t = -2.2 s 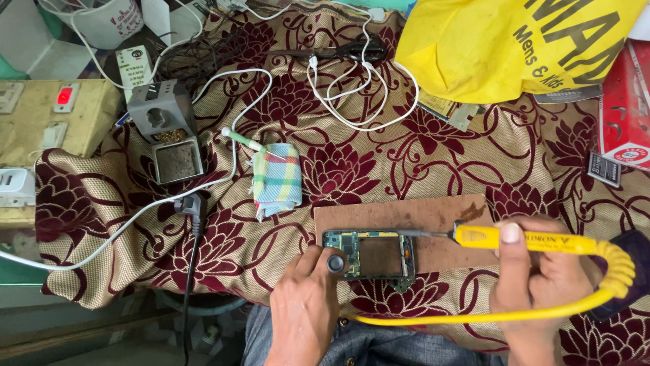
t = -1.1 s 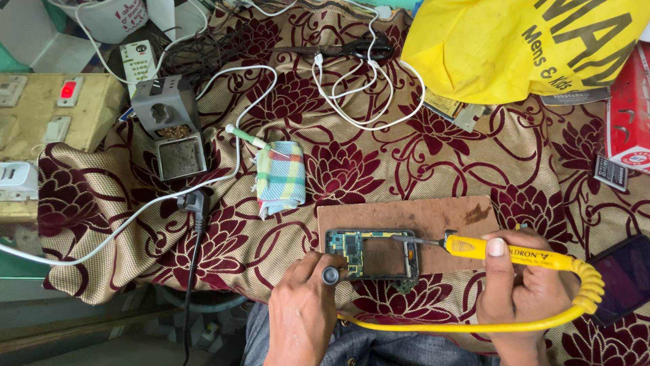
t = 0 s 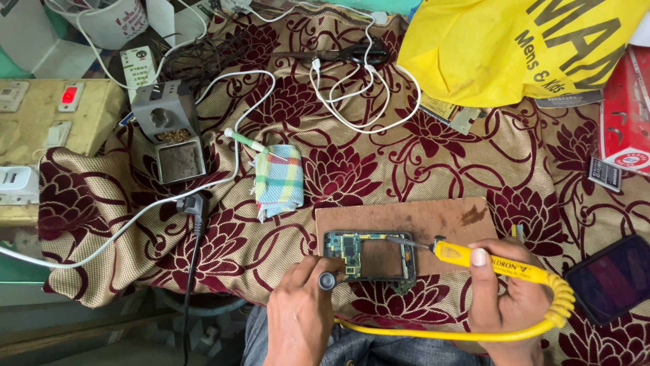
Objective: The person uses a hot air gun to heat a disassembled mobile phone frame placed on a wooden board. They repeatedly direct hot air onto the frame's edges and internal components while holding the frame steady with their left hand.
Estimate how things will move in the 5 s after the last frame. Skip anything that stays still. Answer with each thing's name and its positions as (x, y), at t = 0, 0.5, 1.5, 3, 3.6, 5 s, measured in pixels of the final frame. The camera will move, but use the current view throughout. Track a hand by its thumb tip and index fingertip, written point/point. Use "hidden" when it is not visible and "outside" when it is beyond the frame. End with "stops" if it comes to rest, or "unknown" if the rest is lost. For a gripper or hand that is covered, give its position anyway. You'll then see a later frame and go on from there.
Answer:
yellow soldering iron: (475, 259) (495, 270) (452, 241) (438, 231) (462, 232) (478, 303)
small screwdriver with round cap: (328, 280) (324, 290) (324, 296) (293, 281) (305, 293) (316, 283)
left hand: (327, 274)/(335, 267) (317, 295)/(331, 258) (319, 296)/(332, 261) (316, 272)/(307, 262) (323, 284)/(318, 274) (336, 274)/(327, 264)
right hand: (478, 251)/(480, 248) (500, 256)/(496, 255) (455, 239)/(453, 230) (433, 231)/(437, 220) (464, 235)/(457, 224) (488, 304)/(491, 287)

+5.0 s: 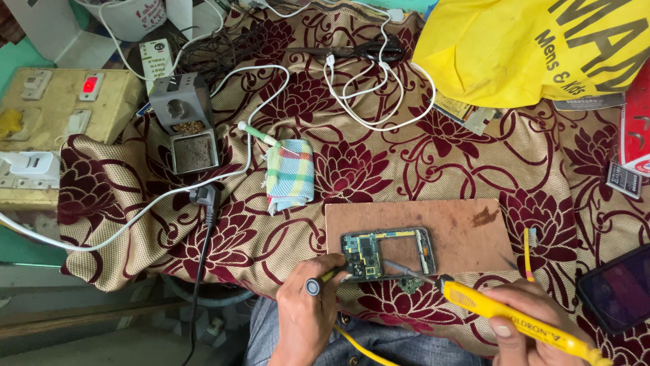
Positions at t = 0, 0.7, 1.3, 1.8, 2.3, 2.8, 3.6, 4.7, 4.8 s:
yellow soldering iron: (487, 307) (481, 317) (480, 312) (463, 308) (451, 296) (410, 271) (502, 282) (466, 295) (461, 300)
small screwdriver with round cap: (324, 279) (331, 276) (342, 243) (345, 235) (345, 237) (341, 239) stops
left hand: (344, 271)/(336, 261) (348, 268)/(343, 259) (352, 248)/(346, 245) (355, 243)/(347, 241) (357, 245)/(346, 242) (354, 244)/(348, 242) (354, 247)/(348, 241) stops
right hand: (497, 308)/(501, 291) (486, 318)/(490, 297) (482, 313)/(488, 293) (456, 307)/(465, 286) (442, 298)/(447, 277) (400, 284)/(404, 265) (515, 276)/(506, 269) (472, 290)/(470, 278) (462, 295)/(461, 280)

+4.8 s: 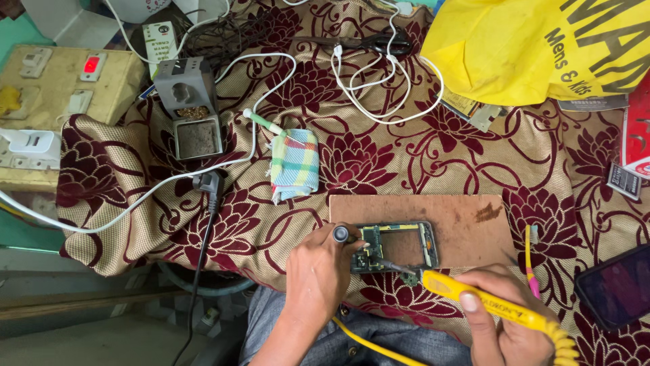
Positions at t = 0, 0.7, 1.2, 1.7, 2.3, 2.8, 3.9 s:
yellow soldering iron: (463, 294) (489, 300) (492, 324) (483, 320) (488, 322) (484, 298) (514, 278)
small screwdriver with round cap: (344, 235) (344, 236) (339, 249) (341, 254) stops
right hand: (464, 289)/(464, 275) (507, 303)/(508, 285) (510, 341)/(506, 314) (493, 336)/(490, 309) (502, 341)/(496, 313) (493, 299)/(496, 285) (529, 269)/(522, 259)

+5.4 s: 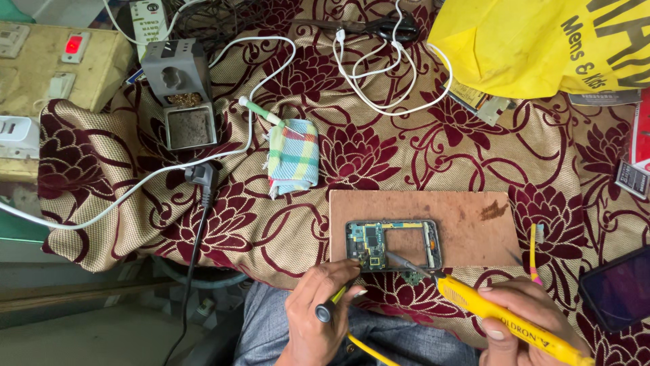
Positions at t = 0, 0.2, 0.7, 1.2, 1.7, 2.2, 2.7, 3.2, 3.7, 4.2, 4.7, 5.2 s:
yellow soldering iron: (479, 305) (474, 302) (466, 292) (465, 288) (458, 264) (474, 270) (479, 268) (465, 263) (461, 253) (459, 251) (458, 242) (462, 238)
small screwdriver with round cap: (336, 297) (338, 295) (340, 293) (345, 291) (344, 274) (343, 270) (343, 269) (343, 269) (345, 269) (345, 269) (345, 267) (345, 263)
left hand: (365, 285)/(352, 272) (365, 284)/(353, 271) (364, 282)/(355, 267) (366, 278)/(358, 265) (362, 268)/(354, 257) (359, 266)/(353, 257) (359, 265)/(352, 256) (360, 265)/(353, 256) (357, 266)/(354, 257) (355, 267)/(355, 257) (358, 263)/(355, 255) (360, 260)/(355, 253)
right hand: (487, 306)/(499, 289) (479, 304)/(490, 285) (462, 293)/(477, 274) (468, 294)/(475, 274) (443, 271)/(455, 253) (476, 276)/(490, 251) (483, 269)/(491, 250) (468, 265)/(474, 246) (461, 261)/(475, 238) (452, 255)/(455, 230) (459, 255)/(453, 222) (464, 250)/(458, 231)

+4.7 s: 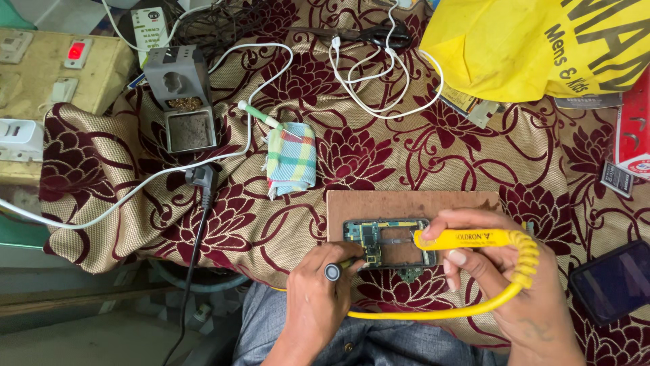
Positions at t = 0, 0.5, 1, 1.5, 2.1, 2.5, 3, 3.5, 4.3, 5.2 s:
yellow soldering iron: (452, 239) (456, 235) (455, 224) (453, 228) (445, 235) (445, 237) (449, 243) (485, 238) (470, 239) (438, 231)
right hand: (454, 251)/(448, 220) (458, 246)/(452, 228) (454, 235)/(451, 220) (448, 239)/(445, 223) (445, 244)/(434, 229) (441, 244)/(436, 230) (446, 250)/(439, 236) (485, 239)/(490, 223) (475, 243)/(472, 225) (444, 234)/(439, 218)

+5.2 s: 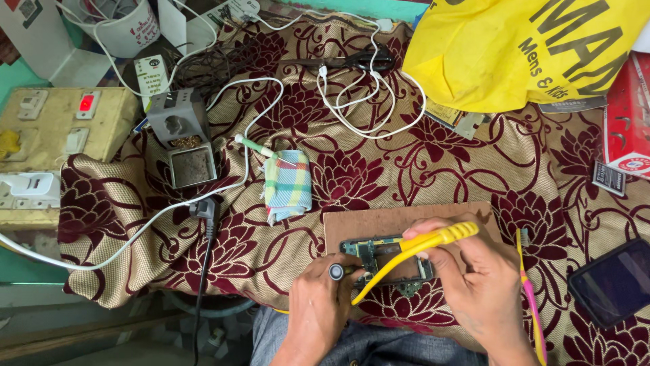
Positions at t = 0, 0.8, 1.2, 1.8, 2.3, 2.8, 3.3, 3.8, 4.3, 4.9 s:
yellow soldering iron: (421, 241) (415, 234) (432, 247) (458, 246) (454, 245) (440, 246) (477, 252) (450, 250) (443, 254) (454, 257)
right hand: (428, 244)/(421, 229) (414, 247)/(415, 229) (439, 248)/(432, 233) (450, 249)/(451, 232) (448, 248)/(447, 233) (439, 248)/(434, 235) (482, 252)/(476, 237) (449, 253)/(448, 240) (444, 255)/(441, 241) (454, 257)/(458, 240)

